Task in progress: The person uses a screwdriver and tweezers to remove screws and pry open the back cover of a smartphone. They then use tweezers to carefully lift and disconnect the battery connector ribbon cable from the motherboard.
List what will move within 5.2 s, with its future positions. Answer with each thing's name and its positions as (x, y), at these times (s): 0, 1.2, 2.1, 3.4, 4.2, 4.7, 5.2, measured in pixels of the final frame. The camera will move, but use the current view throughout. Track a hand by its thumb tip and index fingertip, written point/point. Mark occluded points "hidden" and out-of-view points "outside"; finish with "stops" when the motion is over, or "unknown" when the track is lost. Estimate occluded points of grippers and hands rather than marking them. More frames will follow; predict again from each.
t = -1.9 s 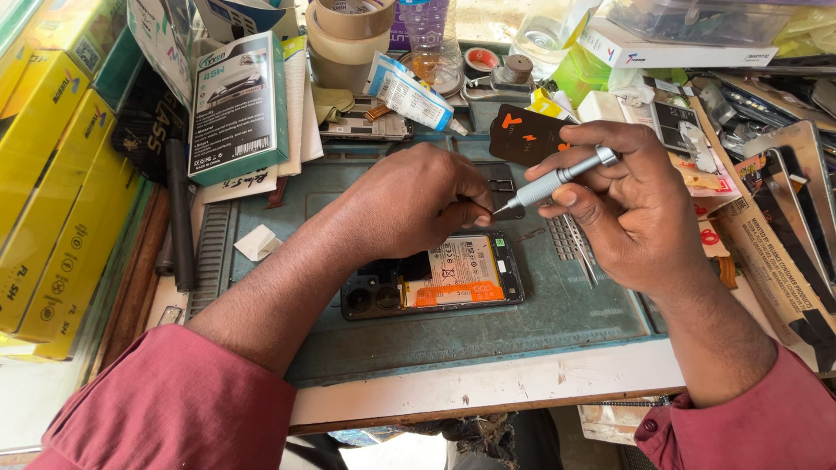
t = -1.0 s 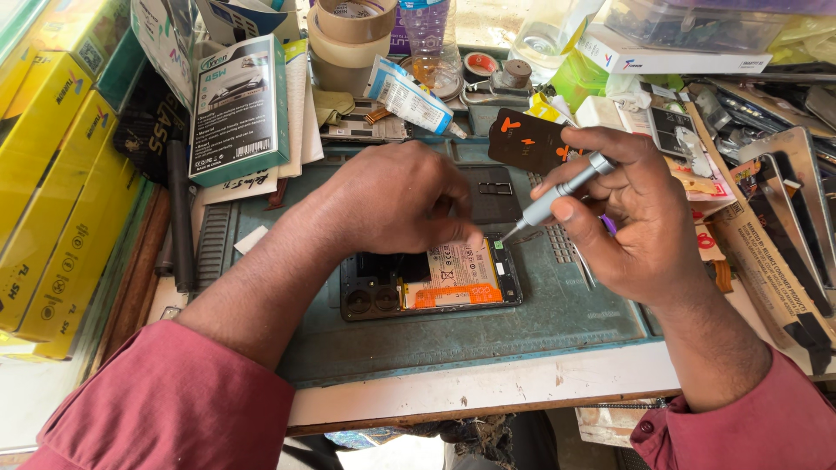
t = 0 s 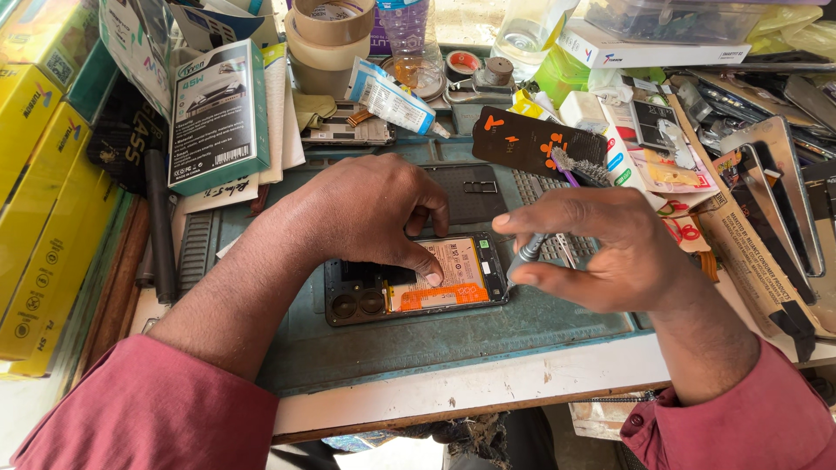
silver-blue precision screwdriver: (528, 253) (523, 253) (523, 255) (521, 244) (524, 240) (507, 182) (521, 171)
left hand: (430, 283)/(433, 234) (434, 282)/(432, 234) (428, 260)/(428, 235) (428, 260)/(425, 236) (434, 211)/(427, 203) (412, 190)/(405, 178) (437, 218)/(422, 192)
right hand: (514, 276)/(502, 223) (516, 285)/(495, 225) (524, 278)/(501, 226) (514, 279)/(494, 202) (517, 277)/(493, 203) (500, 194)/(512, 174) (522, 185)/(538, 160)

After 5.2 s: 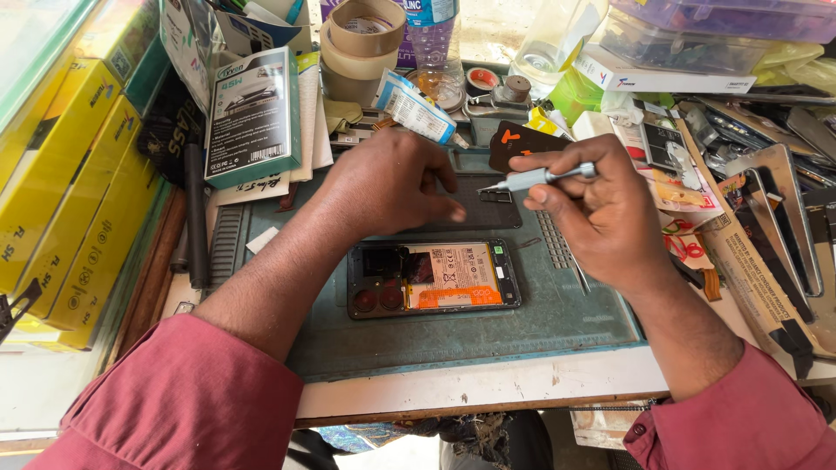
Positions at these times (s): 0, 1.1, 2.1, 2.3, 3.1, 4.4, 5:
silver-blue precision screwdriver: (541, 176) (557, 179) (560, 184) (556, 186) (580, 169) (593, 158) (598, 159)
left hand: (457, 218)/(444, 193) (482, 203)/(484, 196) (483, 219)/(485, 210) (483, 221)/(487, 214) (456, 304)/(444, 234) (476, 167)/(460, 221) (473, 156)/(463, 210)
right hand: (541, 189)/(558, 166) (558, 189)/(582, 164) (550, 196)/(576, 153) (549, 200)/(567, 142) (575, 180)/(607, 123) (588, 164)/(632, 101) (588, 168)/(633, 107)

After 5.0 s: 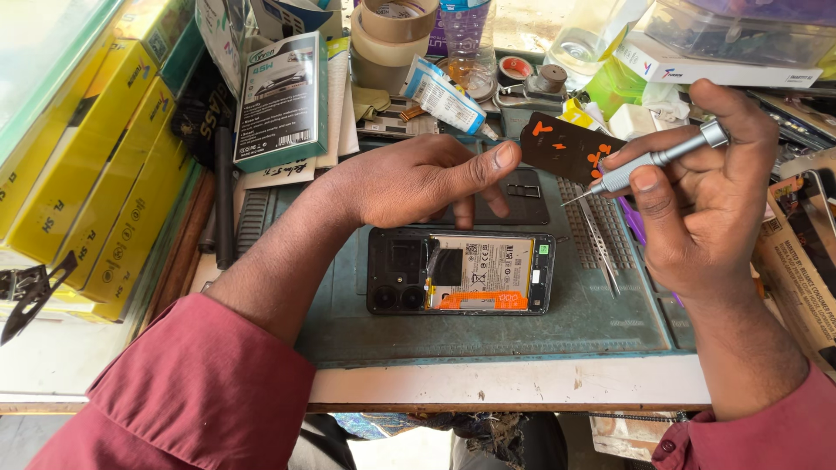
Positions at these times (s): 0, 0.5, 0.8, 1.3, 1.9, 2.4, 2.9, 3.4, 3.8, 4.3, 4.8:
silver-blue precision screwdriver: (650, 162) (646, 165) (645, 165) (645, 166) (642, 169) (639, 169) (637, 170) (639, 172) (633, 174) (577, 238) (568, 243)
left hand: (517, 152)/(497, 208) (515, 152)/(490, 209) (514, 165)/(483, 213) (518, 168)/(486, 216) (509, 152)/(486, 218) (460, 108)/(493, 202) (424, 97)/(494, 197) (445, 94)/(499, 201) (459, 118)/(488, 202) (495, 127)/(491, 209) (486, 141)/(482, 205)
right hand: (638, 171)/(695, 107) (633, 173)/(688, 110) (631, 174)/(686, 111) (630, 173)/(684, 112) (627, 178)/(679, 113) (625, 177)/(677, 114) (625, 179)/(677, 114) (627, 181)/(681, 117) (626, 184)/(674, 117) (566, 259)/(571, 189) (557, 261)/(561, 199)

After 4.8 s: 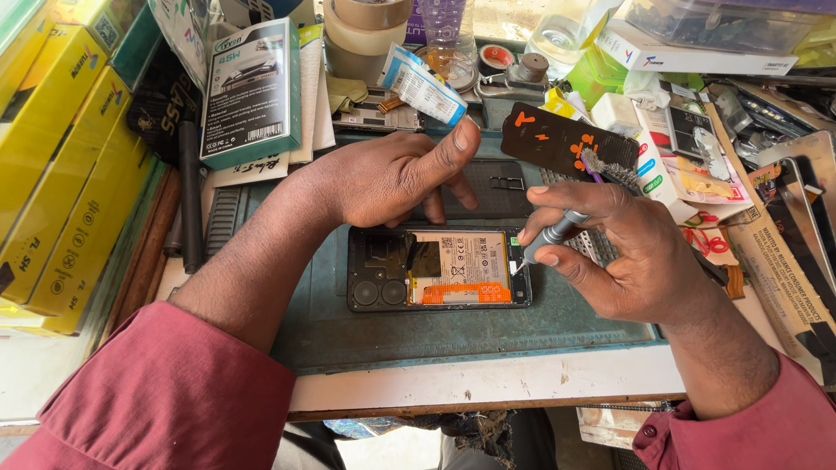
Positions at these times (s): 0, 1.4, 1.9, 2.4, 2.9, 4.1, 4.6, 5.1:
right hand: (540, 255)/(541, 192) (537, 278)/(531, 217) (552, 262)/(541, 198) (543, 272)/(534, 206) (529, 277)/(527, 207) (532, 272)/(531, 200) (529, 271)/(522, 201) (536, 274)/(529, 206)

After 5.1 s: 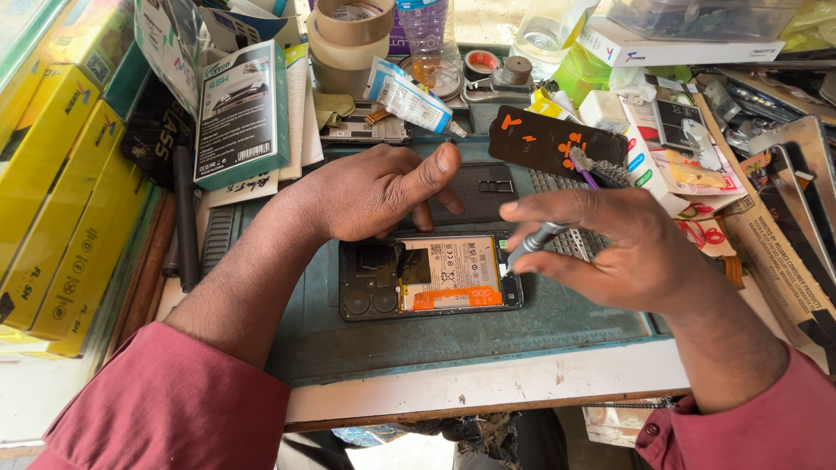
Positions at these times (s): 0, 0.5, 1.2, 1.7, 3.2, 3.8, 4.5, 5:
silver-blue precision screwdriver: (536, 240) (536, 232) (586, 198) hidden (615, 253) (615, 253) hidden hidden
opened smartphone with orange battery tab: (431, 275) (431, 275) (434, 275) (434, 280) (454, 274) (493, 259) (520, 230) (524, 231)
small black SIM tray: (495, 187) (495, 187) (495, 187) (495, 187) (528, 167) (530, 162) (567, 137) (552, 148)
left hand: (449, 157)/(450, 208) (458, 167)/(448, 210) (466, 262)/(460, 223) (466, 229)/(442, 224) (415, 288)/(405, 249) (450, 264)/(464, 226) (506, 230)/(500, 204) (509, 234)/(497, 206)
right hand: (524, 275)/(510, 209) (524, 262)/(509, 186) (574, 229)/(569, 190) (530, 209)/(522, 175) (531, 178)/(543, 160) (537, 172)/(550, 155) (566, 162)/(595, 101) (552, 168)/(569, 130)

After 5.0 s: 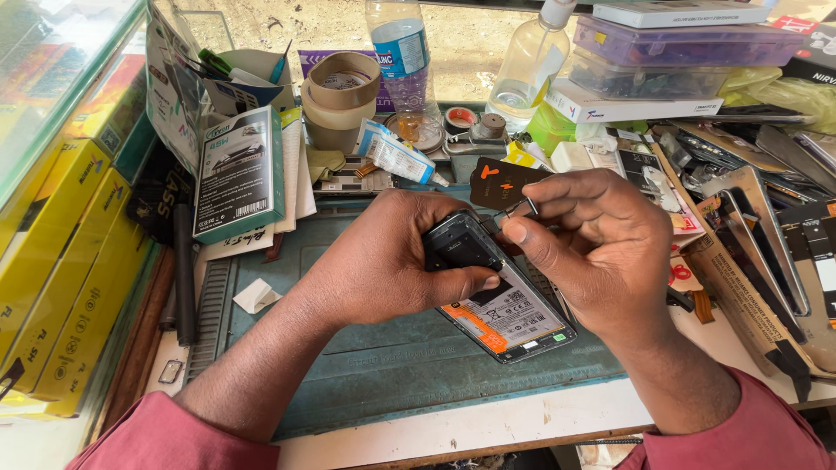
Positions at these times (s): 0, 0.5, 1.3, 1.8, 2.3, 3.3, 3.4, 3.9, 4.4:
right hand: (520, 228)/(532, 193) (517, 231)/(533, 194) (529, 228)/(534, 208) (533, 227)/(540, 201) (534, 225)/(555, 185) (544, 241)/(559, 217) (531, 238)/(548, 220) (489, 273)/(504, 233) (488, 277)/(487, 238)

